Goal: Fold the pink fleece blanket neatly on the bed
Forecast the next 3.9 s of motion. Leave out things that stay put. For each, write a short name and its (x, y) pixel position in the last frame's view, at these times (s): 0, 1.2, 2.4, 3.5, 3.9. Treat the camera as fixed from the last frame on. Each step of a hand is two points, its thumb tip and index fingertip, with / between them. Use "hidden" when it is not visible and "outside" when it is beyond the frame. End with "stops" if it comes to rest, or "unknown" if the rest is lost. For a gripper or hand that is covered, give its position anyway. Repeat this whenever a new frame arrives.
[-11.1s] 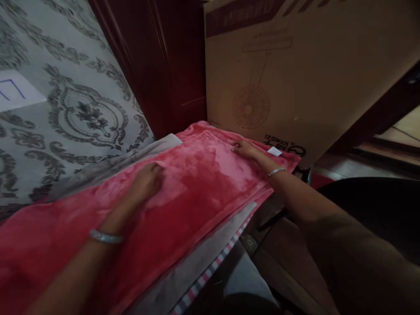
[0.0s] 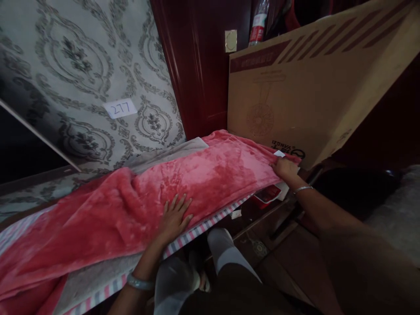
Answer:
pink fleece blanket: (167, 192) (182, 196) (172, 199) stops
left hand: (190, 215)/(192, 200) (138, 257)/(141, 248) (80, 282)/(69, 280) (59, 283)/(55, 284) (53, 264)/(73, 251)
right hand: (270, 162)/(277, 161) (229, 187)/(224, 179) (137, 238)/(137, 244) (138, 259)/(126, 247) (141, 246)/(125, 248)

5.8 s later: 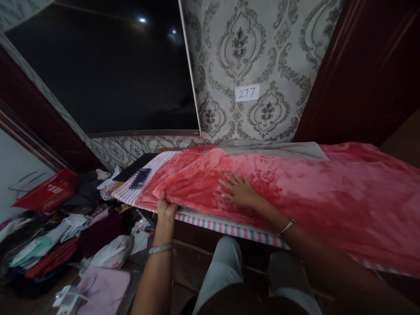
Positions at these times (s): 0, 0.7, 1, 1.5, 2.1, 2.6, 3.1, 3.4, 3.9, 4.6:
pink fleece blanket: (266, 188) (258, 181) (255, 181) (255, 184) (258, 186) (263, 183) (264, 186) (262, 186) (268, 183) (265, 188)
left hand: (167, 189)/(169, 184) (179, 166)/(178, 163) (197, 151)/(196, 148) (188, 150)/(187, 149) (211, 160)/(211, 153) (209, 159)/(208, 157) (219, 153)/(215, 155) (216, 152)/(211, 154) (221, 166)/(220, 158) (213, 191)/(215, 179)
right hand: (221, 196)/(218, 182) (221, 205)/(214, 191) (220, 205)/(214, 190) (221, 205)/(214, 189) (220, 204)/(215, 188) (231, 201)/(224, 185) (237, 204)/(231, 184) (238, 205)/(233, 183) (239, 203)/(232, 186) (247, 207)/(240, 193)

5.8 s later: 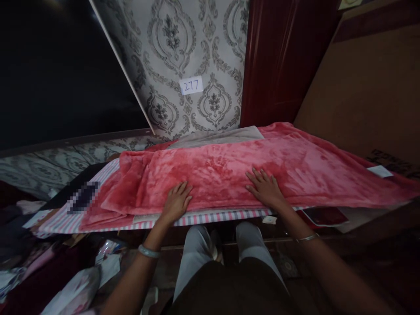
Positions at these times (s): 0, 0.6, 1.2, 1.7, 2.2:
pink fleece blanket: (226, 175) (221, 174) (216, 164) (214, 169) (214, 171)
right hand: (246, 185)/(246, 174) (244, 185)/(244, 173) (242, 183)/(242, 170) (244, 183)/(244, 170) (269, 167)/(270, 157)

